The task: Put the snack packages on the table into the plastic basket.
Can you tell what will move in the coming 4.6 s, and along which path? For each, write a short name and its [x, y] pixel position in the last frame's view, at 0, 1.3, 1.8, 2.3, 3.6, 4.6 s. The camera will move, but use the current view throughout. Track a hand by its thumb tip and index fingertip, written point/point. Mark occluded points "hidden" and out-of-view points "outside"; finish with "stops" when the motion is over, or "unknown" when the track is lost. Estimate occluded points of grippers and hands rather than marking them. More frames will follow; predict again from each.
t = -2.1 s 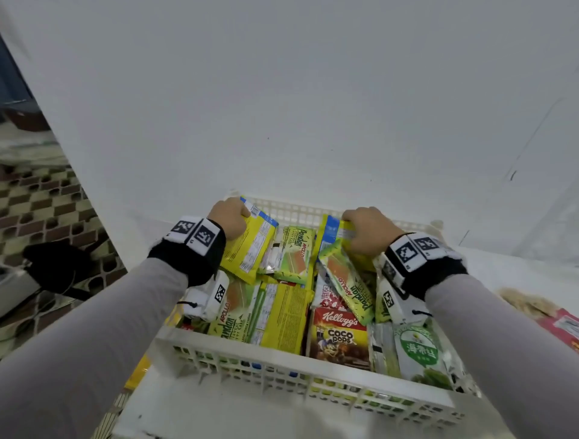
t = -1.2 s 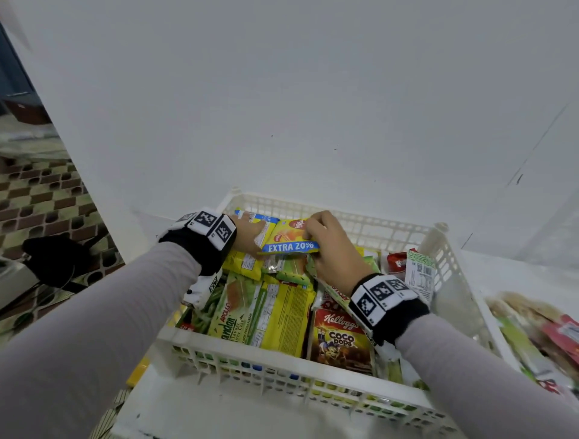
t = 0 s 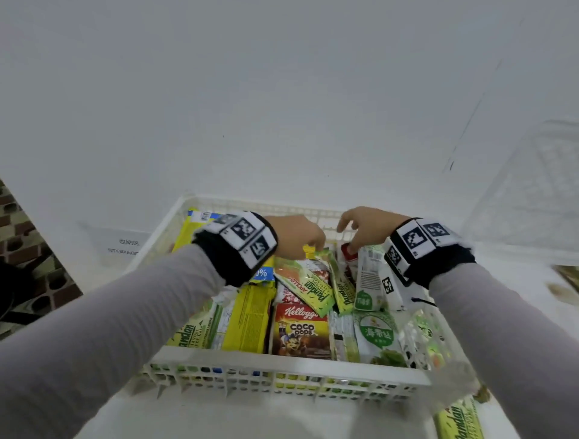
green Pandan wafer packet: [306, 286] [219, 302] [204, 320] [204, 320] hidden hidden
white and green seaweed snack packet: [369, 276] [280, 239] [216, 292] [195, 306] [198, 293] [198, 293]
green Pandan wafer packet: [342, 285] [342, 285] [342, 285] [342, 285] [342, 285] [324, 240]
left hand: [304, 250]/[321, 244] [217, 282]/[218, 286] unknown
right hand: [350, 250]/[338, 230] [295, 222]/[291, 219] [221, 272]/[211, 269] [196, 305]/[192, 289] [355, 253]/[347, 249] [327, 246]/[328, 246]

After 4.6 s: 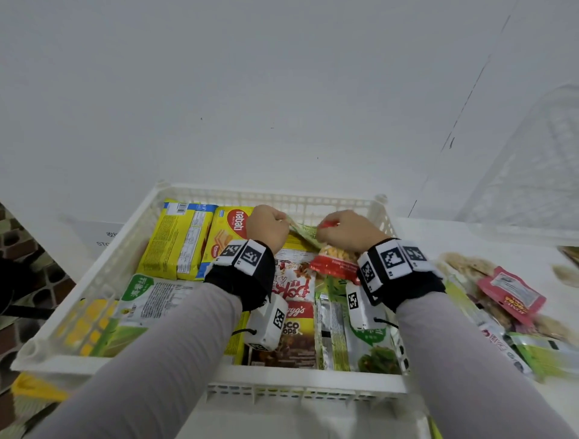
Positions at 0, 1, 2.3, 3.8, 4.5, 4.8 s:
green Pandan wafer packet: [305, 233] [297, 236] [285, 235] [300, 239] stops
small red peanut snack packet: [336, 258] [328, 285] [337, 281] [351, 286] stops
green Pandan wafer packet: [546, 354] [546, 354] [546, 354] [546, 354] [546, 354] [530, 355]
left hand: [284, 219]/[285, 217] [300, 267]/[290, 232] [314, 247]/[324, 242] [332, 226]/[325, 206] outside [495, 403]/[461, 344]
right hand: [313, 236]/[316, 236] [311, 272]/[319, 233] [347, 267]/[354, 263] [338, 234]/[346, 228] [571, 332]/[541, 297] [560, 381]/[529, 330]

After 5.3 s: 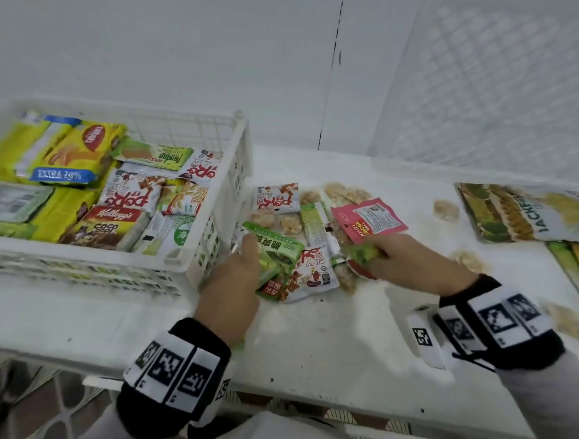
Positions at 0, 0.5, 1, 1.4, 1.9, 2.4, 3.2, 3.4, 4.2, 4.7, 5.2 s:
pink Jomei cocoa ball packet: [369, 220] [369, 220] [384, 213] [377, 207] [386, 187] [331, 236] [331, 144] [219, 89] [66, 135] [28, 130] [28, 130]
dark green vegetable snack packet: [274, 258] [274, 258] [274, 258] [274, 258] [285, 249] [289, 249] [267, 168] [200, 136] [98, 130] [38, 104] outside
white and red Popo snack packet: [309, 273] [309, 273] [309, 273] [309, 273] [309, 273] [296, 276] [341, 155] [294, 104] [146, 135] [152, 99] [40, 170]
green Pandan wafer packet: [262, 270] [272, 220] [271, 228] [262, 213] [254, 222] [256, 222] [232, 140] [140, 87] [51, 74] [59, 93] [67, 110]
green Pandan wafer packet: hidden hidden hidden hidden [239, 244] [238, 236] [209, 153] [103, 99] [36, 122] [9, 131] [9, 131]
green Pandan wafer packet: [360, 254] [349, 209] [361, 195] [375, 179] [400, 148] [390, 155] [373, 166] [318, 120] [162, 178] [154, 140] [154, 140]
left hand: [243, 280]/[256, 235] [268, 252]/[271, 236] [258, 265]/[262, 256] [256, 247]/[265, 255] [285, 270]/[275, 265] [276, 283]/[277, 262] [256, 188]/[240, 209] [191, 151]/[170, 178] [100, 114]/[84, 126] [30, 87]/[22, 100] outside
right hand: [367, 263]/[359, 262] [339, 233]/[351, 219] [360, 237]/[349, 212] [386, 217]/[381, 211] [374, 184]/[358, 162] [321, 267]/[312, 267] [369, 170]/[338, 162] [325, 132]/[279, 113] [162, 140]/[163, 140] [169, 106]/[168, 104] [53, 167]/[65, 161]

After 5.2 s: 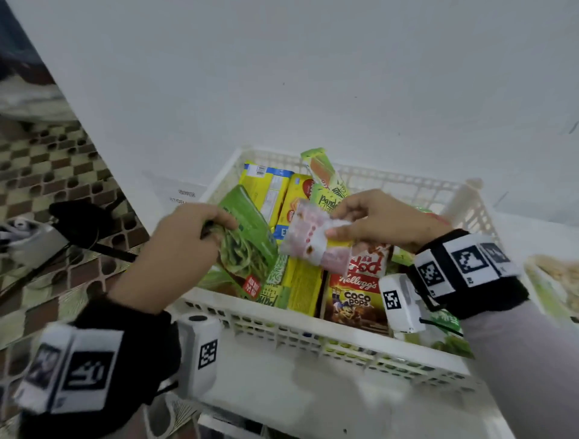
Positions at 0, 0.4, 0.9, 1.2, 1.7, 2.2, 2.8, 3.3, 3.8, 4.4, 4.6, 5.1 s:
pink Jomei cocoa ball packet: [434, 220] [434, 220] [434, 220] [434, 220] [434, 220] [434, 220] [434, 220] hidden hidden [419, 227] [422, 221] [448, 205]
dark green vegetable snack packet: [242, 243] [249, 262] [259, 262] [257, 265] [223, 247] stops
white and red Popo snack packet: [317, 237] [292, 291] [301, 294] [295, 296] [312, 299] stops
green Pandan wafer packet: [322, 170] [322, 170] [322, 170] [322, 170] [322, 170] [325, 171] [322, 142] [361, 213] [351, 227] [355, 211] stops
green Pandan wafer packet: [329, 199] [329, 199] [329, 199] [329, 199] [329, 199] [336, 206] [370, 191] [399, 214] [385, 229] [386, 235] stops
left hand: [214, 232]/[240, 229] [214, 253]/[217, 242] [245, 291]/[260, 251] [245, 295]/[258, 250] [286, 235]/[283, 195] [318, 161]/[323, 151] [309, 128]/[334, 111] [355, 182]/[376, 177] [361, 234]/[364, 199] [384, 258]/[379, 209] stops
right hand: [328, 234]/[327, 226] [292, 275]/[302, 282] [306, 278]/[302, 272] [301, 317]/[277, 289] [289, 271]/[284, 265] [343, 221]/[343, 197] [368, 189]/[372, 190] [398, 219]/[398, 224] [386, 239]/[389, 201] [416, 240]/[414, 208] [428, 224]/[428, 208] [457, 196]/[448, 186]

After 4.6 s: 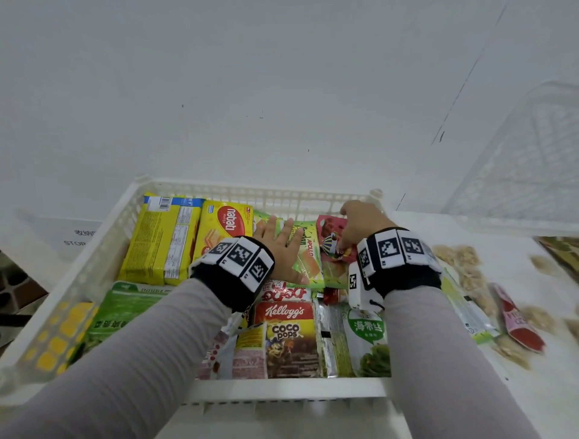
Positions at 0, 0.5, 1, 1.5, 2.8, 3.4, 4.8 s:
pink Jomei cocoa ball packet: [335, 239] [350, 226] [298, 306] [280, 306] stops
green Pandan wafer packet: [271, 234] [274, 237] [267, 262] hidden [271, 229] [281, 256] [281, 256]
green Pandan wafer packet: [307, 255] [307, 255] [305, 234] [305, 234] [305, 252] stops
green Pandan wafer packet: [335, 272] [335, 272] [335, 272] [335, 272] [336, 241] [340, 249] [340, 249]
left hand: [309, 278]/[298, 227] [308, 279]/[299, 231] [282, 255]/[304, 250] [273, 247]/[295, 251] [302, 280]/[306, 231] [321, 239]/[315, 219] [467, 309]/[448, 263]
right hand: [345, 236]/[343, 221] [361, 211]/[353, 202] [299, 274]/[285, 276] [280, 268]/[277, 267] [310, 251]/[317, 231] [328, 231]/[330, 234] [508, 308]/[502, 284]

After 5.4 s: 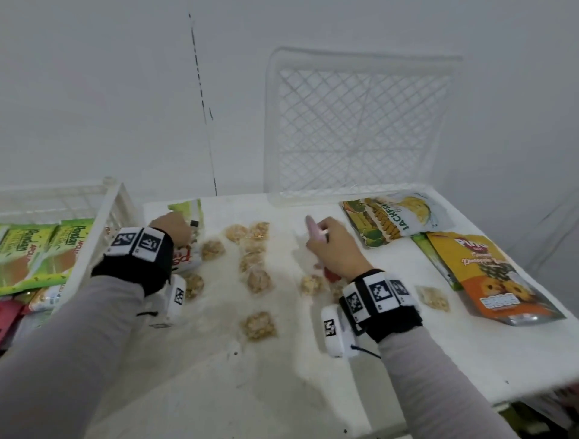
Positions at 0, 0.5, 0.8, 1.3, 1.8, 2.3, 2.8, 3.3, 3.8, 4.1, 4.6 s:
white and red Popo snack packet: [184, 257] [185, 263] [201, 241] [224, 225] [261, 207] [275, 208] [140, 170] outside outside outside outside
green and silver wafer packet: [188, 217] [199, 238] [212, 212] [236, 219] [282, 198] [291, 189] [182, 143] outside outside outside outside
red cone-shaped snack packet: [322, 249] hidden hidden hidden hidden hidden hidden outside outside outside outside
green and silver wafer packet: [435, 260] [435, 260] [437, 243] [442, 238] [413, 246] [398, 249] [243, 175] outside outside outside hidden
left hand: [189, 233]/[179, 233] [190, 245]/[183, 246] [205, 221]/[196, 219] [215, 212]/[213, 205] [266, 198]/[262, 197] [283, 192]/[272, 197] [170, 145]/[173, 145] outside outside outside outside
right hand: [307, 240]/[311, 233] [416, 264]/[411, 253] [420, 266]/[420, 261] [401, 258]/[406, 254] [400, 259]/[407, 250] [392, 256]/[396, 249] [311, 172]/[336, 180] outside outside outside outside

